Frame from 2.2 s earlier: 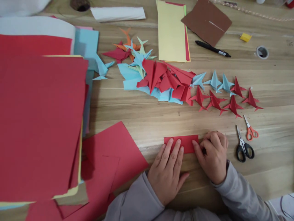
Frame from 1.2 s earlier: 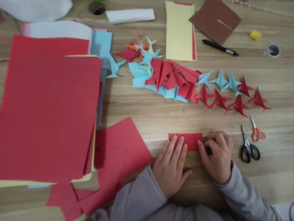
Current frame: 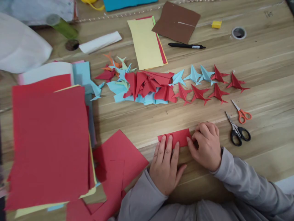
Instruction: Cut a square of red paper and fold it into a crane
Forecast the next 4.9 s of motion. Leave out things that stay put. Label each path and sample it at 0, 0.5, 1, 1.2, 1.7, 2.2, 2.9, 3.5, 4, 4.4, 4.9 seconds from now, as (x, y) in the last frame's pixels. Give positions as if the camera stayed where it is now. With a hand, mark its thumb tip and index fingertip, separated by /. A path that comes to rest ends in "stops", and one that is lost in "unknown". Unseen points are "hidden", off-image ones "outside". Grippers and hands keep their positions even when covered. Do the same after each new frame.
left hand: (185, 163)/(179, 143) (186, 164)/(187, 146) (186, 164)/(187, 147) (186, 164)/(187, 147) (185, 163)/(184, 144) (186, 164)/(184, 144) (186, 164)/(184, 144) (187, 164)/(183, 144) (188, 164)/(180, 142) (186, 162)/(172, 142) (185, 162)/(173, 143)
right hand: (189, 137)/(193, 141) (188, 137)/(193, 142) (190, 138)/(193, 142) (190, 138)/(193, 143) (189, 138)/(193, 142) (190, 139)/(187, 133) (190, 138)/(186, 131) stops

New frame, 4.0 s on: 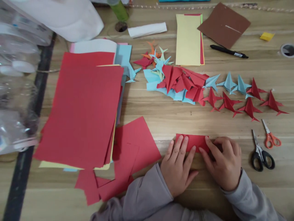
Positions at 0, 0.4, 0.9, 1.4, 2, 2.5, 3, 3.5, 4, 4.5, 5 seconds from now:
small folded red paper: (192, 143) (192, 143) (193, 142) (194, 142) (194, 141) (194, 137) (194, 136) (196, 141) (196, 146) (192, 150) (196, 160)
left hand: (198, 172)/(196, 147) (197, 169)/(187, 144) (196, 168)/(190, 146) (199, 166)/(195, 143) (194, 160)/(185, 140) (189, 145)/(191, 139) (191, 144)/(191, 138) (193, 148)/(192, 142) (190, 156)/(195, 146) (181, 154)/(185, 148) (197, 161)/(194, 148)
right hand: (203, 149)/(206, 139) (203, 148)/(205, 139) (204, 146)/(205, 137) (197, 155)/(197, 145) (203, 154)/(203, 152) (211, 151)/(207, 143) (198, 147)/(195, 143) (201, 150)/(197, 147) (203, 154)/(197, 150) (220, 151)/(214, 145) (200, 168)/(200, 162)

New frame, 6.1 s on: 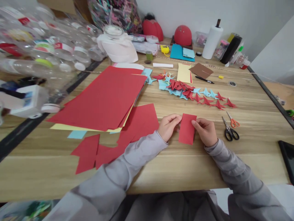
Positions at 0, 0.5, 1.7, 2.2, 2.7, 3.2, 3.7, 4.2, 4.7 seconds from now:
small folded red paper: (187, 129) (187, 141) (187, 134) (185, 128) (187, 120) (195, 115) (185, 129) (181, 119) (187, 123)
left hand: (185, 118)/(183, 122) (189, 130)/(184, 136) (188, 127)/(186, 128) (182, 120)/(179, 120) (182, 116)/(180, 117) (180, 115)/(180, 115) (185, 121)/(183, 121) (179, 114)/(177, 114) (185, 121)/(182, 118)
right hand: (192, 121)/(193, 128) (187, 128)/(192, 130) (188, 128)/(187, 131) (197, 122)/(198, 125) (193, 121)/(195, 124) (204, 113)/(207, 119) (193, 123)/(198, 127) (191, 125)/(189, 123) (190, 124)/(192, 125)

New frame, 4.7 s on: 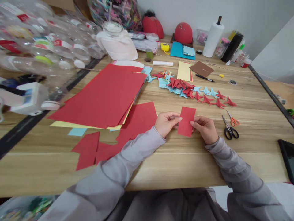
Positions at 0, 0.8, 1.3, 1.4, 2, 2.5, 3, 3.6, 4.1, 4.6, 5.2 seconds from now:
small folded red paper: (187, 122) (188, 115) (190, 116) (189, 117) (189, 124) (188, 126) (185, 126) (185, 125) (185, 125) (185, 126) (184, 128)
left hand: (185, 119)/(181, 117) (184, 121)/(186, 118) (188, 121)/(185, 125) (188, 121)/(185, 123) (187, 124)/(185, 122) (186, 121)/(186, 119) (187, 122)/(186, 120) (186, 122)/(185, 120) (186, 121)/(185, 120) (187, 122)/(185, 121) (186, 124)/(186, 122)
right hand: (190, 123)/(191, 123) (194, 121)/(195, 114) (190, 122)/(192, 125) (190, 122)/(193, 124) (189, 123)/(190, 121) (189, 124)/(189, 120) (188, 125)/(188, 123) (188, 124)/(189, 123) (188, 124)/(189, 123) (187, 125)/(188, 124) (187, 126)/(187, 128)

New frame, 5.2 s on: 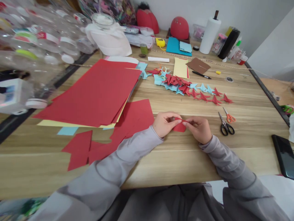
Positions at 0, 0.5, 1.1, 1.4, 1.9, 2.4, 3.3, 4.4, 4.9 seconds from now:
small folded red paper: (180, 125) (181, 126) (182, 125) (182, 123) (182, 121) (184, 120) (182, 118) (185, 131) (186, 137)
left hand: (182, 121)/(182, 120) (183, 119)/(182, 118) (185, 120)/(181, 124) (185, 118)/(182, 122) (183, 116)/(181, 122) (183, 117)/(176, 129) (190, 127)/(185, 125) (184, 125)/(180, 133) (189, 129)/(183, 135)
right hand: (183, 123)/(184, 126) (184, 123)/(186, 125) (185, 122)/(188, 124) (185, 120)/(188, 122) (186, 119)/(188, 121) (188, 117)/(190, 120) (187, 117)/(188, 120) (183, 122)/(186, 126) (182, 125)/(187, 134)

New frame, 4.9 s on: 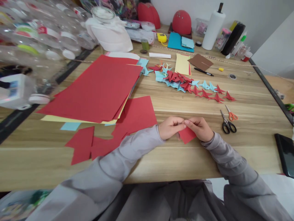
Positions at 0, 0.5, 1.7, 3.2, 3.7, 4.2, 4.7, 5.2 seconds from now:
small folded red paper: (187, 134) (187, 135) (191, 135) (189, 129) (180, 128) (181, 127) (180, 125) (179, 123)
left hand: (190, 127)/(184, 132) (189, 130)/(185, 135) (193, 130)/(180, 137) (179, 122)/(178, 128) (186, 119)/(183, 123) (186, 118)/(182, 122) (186, 114)/(180, 120) (183, 111)/(178, 117)
right hand: (184, 122)/(188, 132) (183, 124)/(190, 132) (186, 121)/(194, 131) (191, 115)/(199, 126) (185, 121)/(186, 128) (186, 126)/(187, 133) (187, 124)/(187, 131) (188, 119)/(187, 126)

